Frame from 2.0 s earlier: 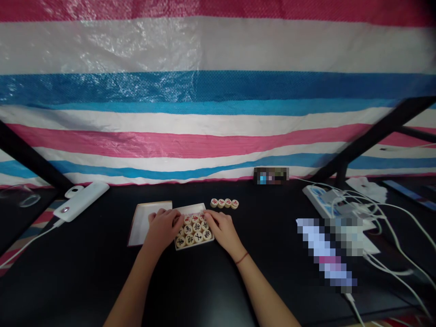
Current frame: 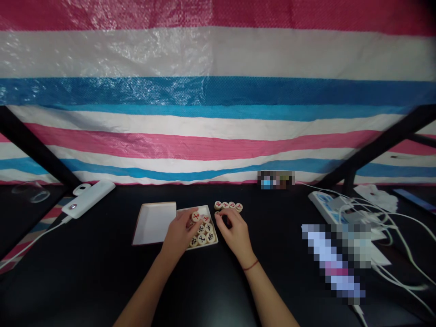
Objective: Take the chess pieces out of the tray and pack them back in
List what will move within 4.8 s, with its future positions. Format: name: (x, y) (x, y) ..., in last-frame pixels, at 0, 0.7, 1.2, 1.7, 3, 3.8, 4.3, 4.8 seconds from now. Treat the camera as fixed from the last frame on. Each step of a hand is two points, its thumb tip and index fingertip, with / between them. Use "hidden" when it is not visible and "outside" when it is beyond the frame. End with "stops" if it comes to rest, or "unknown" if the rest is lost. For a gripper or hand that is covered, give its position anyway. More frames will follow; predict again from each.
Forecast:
round wooden chess piece, red character: (196, 217) (219, 214) stops
round wooden chess piece, red character: hidden hidden hidden hidden hidden (200, 220) (231, 217) (227, 217)
round wooden chess piece, red character: hidden hidden hidden hidden hidden (195, 223) (187, 214) (199, 221)
left hand: (199, 220)/(199, 210) (197, 219)/(200, 209) (196, 219)/(199, 211) (189, 217)/(192, 211) (191, 220)/(192, 220) (204, 222)/(204, 219) (193, 213)/(192, 205) (203, 223)/(204, 211)
right hand: (218, 216)/(217, 217) (222, 216)/(219, 211) (220, 218)/(218, 215) (221, 216)/(220, 217) (209, 219)/(209, 218) (206, 227)/(200, 219) (232, 219)/(230, 212) (221, 219)/(218, 213)

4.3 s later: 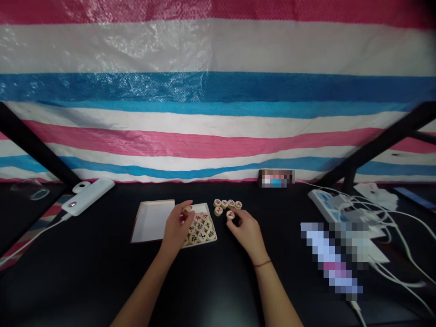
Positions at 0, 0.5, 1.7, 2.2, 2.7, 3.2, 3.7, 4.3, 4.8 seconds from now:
round wooden chess piece, red character: (186, 212) (198, 219) (226, 212) stops
round wooden chess piece, red character: hidden hidden hidden hidden hidden hidden (206, 216) (213, 218) (234, 216)
left hand: (192, 211)/(191, 203) (202, 221)/(203, 209) (198, 220)/(203, 212) (194, 217)/(198, 211) (197, 216)/(198, 218) (199, 218)/(202, 215) (202, 215)/(207, 212) (205, 218)/(207, 213) (201, 217)/(202, 212)
right hand: (231, 217)/(229, 210) (220, 217)/(217, 211) (227, 216)/(225, 210) (227, 215)/(227, 214) (205, 224)/(207, 213) (205, 223)/(207, 215) (207, 225)/(207, 212) (213, 221)/(212, 215) (235, 218)/(236, 218)

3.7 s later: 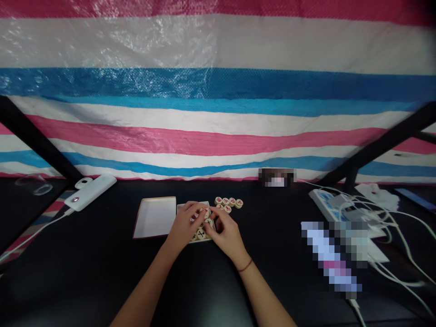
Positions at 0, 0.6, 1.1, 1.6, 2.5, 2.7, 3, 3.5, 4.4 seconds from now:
round wooden chess piece, red character: (207, 213) (215, 215) (235, 213) (233, 213) (233, 213) hidden hidden hidden hidden
round wooden chess piece, red character: hidden (205, 212) (201, 212) (208, 219) (236, 211) stops
left hand: (204, 212)/(208, 209) (206, 215)/(208, 209) (203, 214)/(203, 209) (209, 222)/(212, 208) (204, 217)/(206, 203) (204, 217)/(206, 204) (203, 217)/(203, 201) (202, 214)/(205, 207) (206, 215)/(209, 215)
right hand: (208, 222)/(208, 209) (214, 218)/(213, 212) (236, 216)/(236, 215) (210, 230)/(206, 215) (234, 215)/(235, 214) (234, 214)/(237, 211) (234, 212)/(236, 212) (235, 210)/(235, 211) (208, 221)/(208, 215)

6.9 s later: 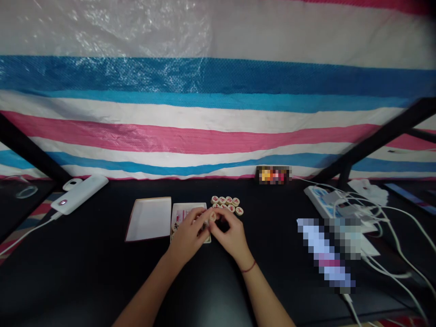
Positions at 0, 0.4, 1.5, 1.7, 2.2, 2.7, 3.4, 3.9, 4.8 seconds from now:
round wooden chess piece, red character: (212, 217) (245, 210) (238, 209) stops
round wooden chess piece, black character: hidden hidden hidden hidden hidden hidden (195, 231) (217, 217) (213, 221)
round wooden chess piece, black character: hidden hidden hidden hidden hidden hidden hidden (186, 220) (202, 227)
left hand: (206, 226)/(214, 208) (201, 247)/(205, 217) (199, 235)/(198, 214) (186, 221)/(188, 220) (181, 220)/(181, 222) (181, 217)/(177, 222) (201, 233)/(197, 230) (190, 222)/(193, 214) (197, 233)/(208, 221)
right hand: (214, 219)/(212, 213) (243, 212)/(245, 206) (212, 223)/(211, 212) (197, 236)/(198, 218) (196, 243)/(197, 219) (198, 243)/(199, 217) (196, 235)/(193, 229) (212, 219)/(216, 212) (201, 231)/(201, 224)

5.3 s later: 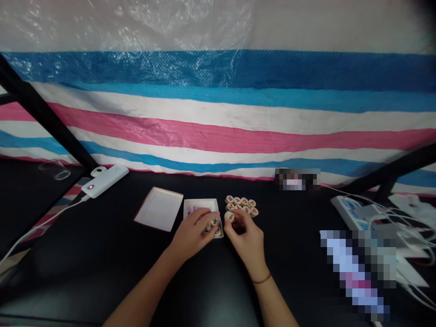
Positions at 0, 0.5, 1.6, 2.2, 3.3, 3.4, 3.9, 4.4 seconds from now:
round wooden chess piece, black character: hidden hidden hidden (215, 225) (237, 219) (239, 218) (240, 221) (242, 220)
round wooden chess piece, black character: hidden hidden hidden hidden (197, 210) (198, 209) (202, 214) (219, 228)
left hand: (212, 225)/(219, 215) (204, 219)/(210, 211) (201, 220)/(199, 220) (215, 228)/(218, 224) (201, 213)/(200, 198) (201, 212)/(199, 201) (205, 217)/(205, 208) (214, 231)/(225, 221)
right hand: (228, 220)/(230, 211) (230, 220)/(230, 214) (208, 238)/(215, 212) (217, 229)/(213, 219) (237, 221)/(236, 214) (239, 220)/(238, 215) (242, 220)/(239, 214) (218, 230)/(217, 221)

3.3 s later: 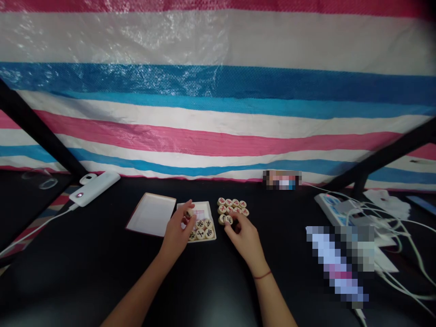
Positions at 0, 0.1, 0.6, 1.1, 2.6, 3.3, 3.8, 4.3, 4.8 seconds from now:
round wooden chess piece, black character: (189, 213) (190, 213) (194, 217) (211, 230) (232, 219) stops
round wooden chess piece, black character: hidden hidden hidden hidden hidden hidden (213, 227) (236, 218) (239, 222)
left hand: (193, 216)/(192, 202) (193, 215)/(191, 204) (197, 220)/(197, 211) (206, 233)/(216, 222) (198, 223)/(203, 215) (202, 223)/(200, 224) (210, 227)/(218, 225) (209, 228)/(213, 218) (204, 226)/(206, 214)
right hand: (229, 222)/(228, 216) (230, 221)/(229, 216) (233, 221)/(230, 216) (209, 232)/(208, 223) (233, 224)/(235, 220) (206, 240)/(207, 218) (215, 231)/(211, 220) (234, 223)/(235, 216) (238, 226)/(239, 221)

